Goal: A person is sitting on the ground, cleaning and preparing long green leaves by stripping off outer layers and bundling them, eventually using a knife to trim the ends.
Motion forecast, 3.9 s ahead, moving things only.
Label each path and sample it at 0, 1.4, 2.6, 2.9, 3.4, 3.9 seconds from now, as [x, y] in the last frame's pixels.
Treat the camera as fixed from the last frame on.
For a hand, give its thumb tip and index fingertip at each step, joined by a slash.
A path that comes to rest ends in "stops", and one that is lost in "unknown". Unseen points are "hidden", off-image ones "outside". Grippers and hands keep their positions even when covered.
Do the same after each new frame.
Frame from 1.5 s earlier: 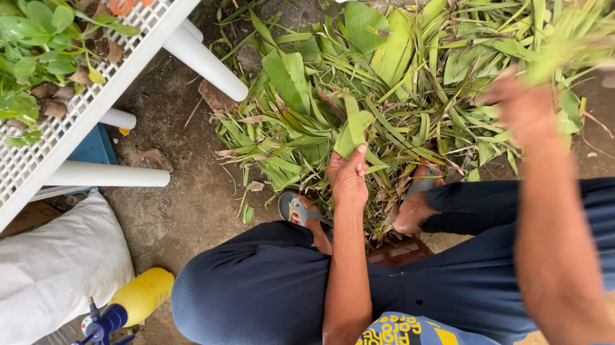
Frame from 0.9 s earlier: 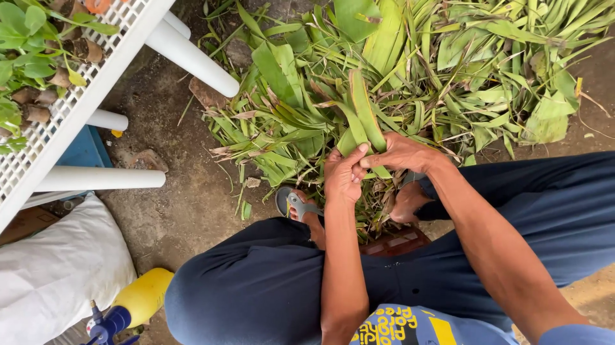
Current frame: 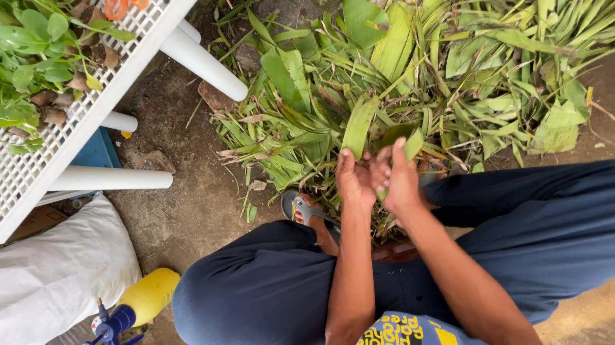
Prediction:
bundle of green leaf strips: [411, 147] [445, 82] [448, 70] [446, 66] [405, 106] [408, 100]
long green leaf with yellow edge: [358, 127] [396, 99] [403, 88] [404, 87] [369, 123] [369, 119]
left hand: [344, 150]/[349, 143] [378, 145]/[376, 147] [378, 145]/[373, 149] [376, 145]/[371, 149] [368, 144]/[366, 147] [369, 146]/[365, 145]
right hand: [405, 140]/[383, 159] [397, 123]/[399, 113] [400, 113]/[400, 96] [398, 115]/[397, 97] [374, 142]/[373, 135] [377, 140]/[378, 137]

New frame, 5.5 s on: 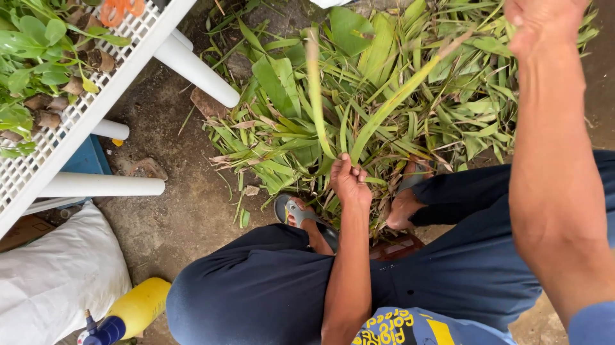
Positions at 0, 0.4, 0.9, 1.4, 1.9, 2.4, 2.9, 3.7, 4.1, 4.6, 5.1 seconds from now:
bundle of green leaf strips: hidden [397, 131] [453, 96] [428, 118] [408, 142] [412, 121] [427, 121] [532, 134] [460, 130] [424, 98] [422, 100]
long green leaf with yellow edge: [360, 139] [360, 138] [362, 138] [385, 132] [363, 131] hidden hidden hidden hidden hidden hidden
broad split green leaf: hidden hidden hidden hidden hidden [365, 158] [345, 116] [334, 119] [344, 120] [347, 117] [364, 117]
left hand: [344, 156]/[342, 158] [347, 150]/[349, 160] [355, 155]/[357, 166] [365, 151]/[372, 161] [352, 154]/[356, 160] [347, 146]/[364, 170] [340, 139]/[347, 130] [342, 145]/[340, 133] [348, 145]/[343, 137] [350, 144]/[346, 137] [351, 149]/[348, 141]

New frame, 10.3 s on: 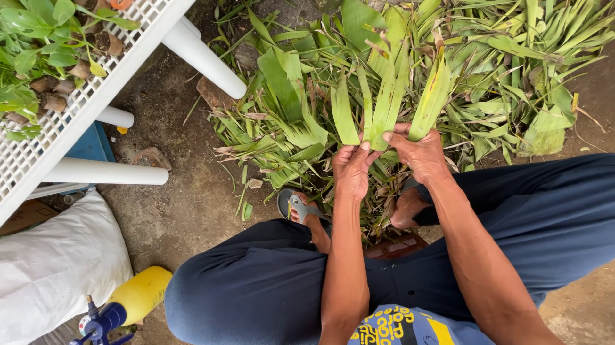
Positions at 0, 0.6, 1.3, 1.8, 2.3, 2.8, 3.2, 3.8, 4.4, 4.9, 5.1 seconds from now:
broad split green leaf: [376, 109] [375, 109] [376, 111] [376, 112] [375, 112] [377, 113] [377, 113] [377, 114] [370, 118] [348, 121] [354, 120]
left hand: [366, 146]/[362, 135] [365, 146]/[362, 136] [364, 147]/[361, 137] [364, 147]/[361, 139] [363, 147]/[360, 138] [366, 146]/[363, 136] [372, 147]/[367, 138] [370, 145]/[365, 137] [369, 141]/[364, 137] [346, 136]/[353, 136] [345, 135]/[357, 134]

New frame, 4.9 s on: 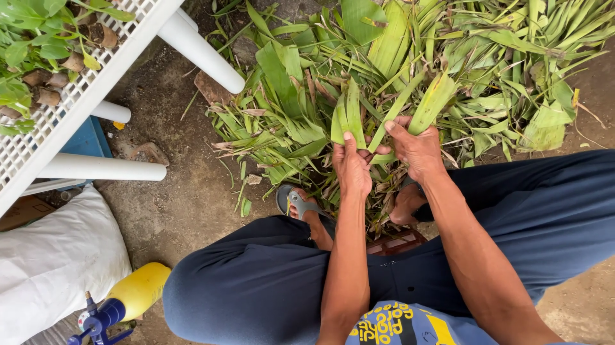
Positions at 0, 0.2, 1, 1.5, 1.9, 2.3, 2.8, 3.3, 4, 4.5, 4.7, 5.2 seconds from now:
bundle of green leaf strips: [432, 103] [435, 99] [436, 107] [445, 90] [430, 108] [418, 109] [436, 105] [404, 97] [418, 92] stops
broad split green leaf: [349, 119] [354, 117] [367, 114] [364, 114] [357, 118] [356, 116] [355, 114] [360, 114] [367, 113] [368, 114] [368, 113] [364, 117]
left hand: [346, 133]/[354, 134] [345, 133]/[358, 131] [360, 133]/[372, 139] [359, 138]/[362, 135] [355, 139]/[355, 136] [352, 138]/[354, 139] [354, 137]/[353, 135] [360, 136]/[361, 140] [366, 139]/[362, 137] [367, 141]/[363, 140] [367, 140]/[363, 138] [360, 139]/[361, 144]
right hand: [389, 126]/[391, 124] [391, 123]/[395, 122] [399, 115]/[403, 116] [403, 113]/[405, 111] [393, 120]/[398, 122] [383, 124]/[378, 125] [396, 119]/[380, 126] [371, 136]/[375, 137] [378, 136]/[380, 128] [379, 135]/[382, 129] [379, 134]/[382, 129] [376, 140]/[377, 128]

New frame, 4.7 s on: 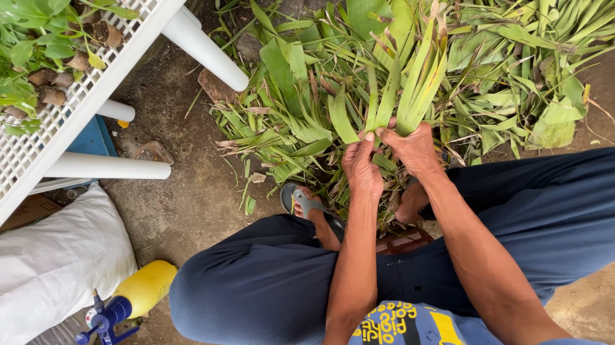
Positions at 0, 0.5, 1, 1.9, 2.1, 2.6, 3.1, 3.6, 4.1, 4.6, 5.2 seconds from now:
bundle of green leaf strips: [420, 88] [420, 88] [437, 80] [427, 83] [430, 82] [427, 84] [425, 85] [422, 84] [422, 85] [419, 86] [447, 78]
broad split green leaf: [371, 109] [367, 113] [372, 113] [370, 109] [371, 110] [366, 111] [367, 112] [367, 114] [362, 113] stops
left hand: [369, 136]/[366, 134] [362, 135]/[363, 140] [366, 132]/[369, 136] [371, 133]/[368, 141] [372, 132]/[368, 142] [369, 132]/[366, 140] [368, 132]/[366, 138] [372, 132]/[370, 137] [365, 133]/[368, 137] [372, 136]/[369, 141] [375, 131]/[378, 129]
right hand: [382, 131]/[385, 125] [379, 136]/[380, 125] [390, 116]/[392, 112] [386, 122]/[389, 118] [389, 117]/[391, 114] [387, 124]/[389, 120] [386, 126]/[388, 121] [383, 130]/[387, 125] [385, 129]/[392, 128] [384, 129]/[391, 129] [399, 112]/[407, 116]

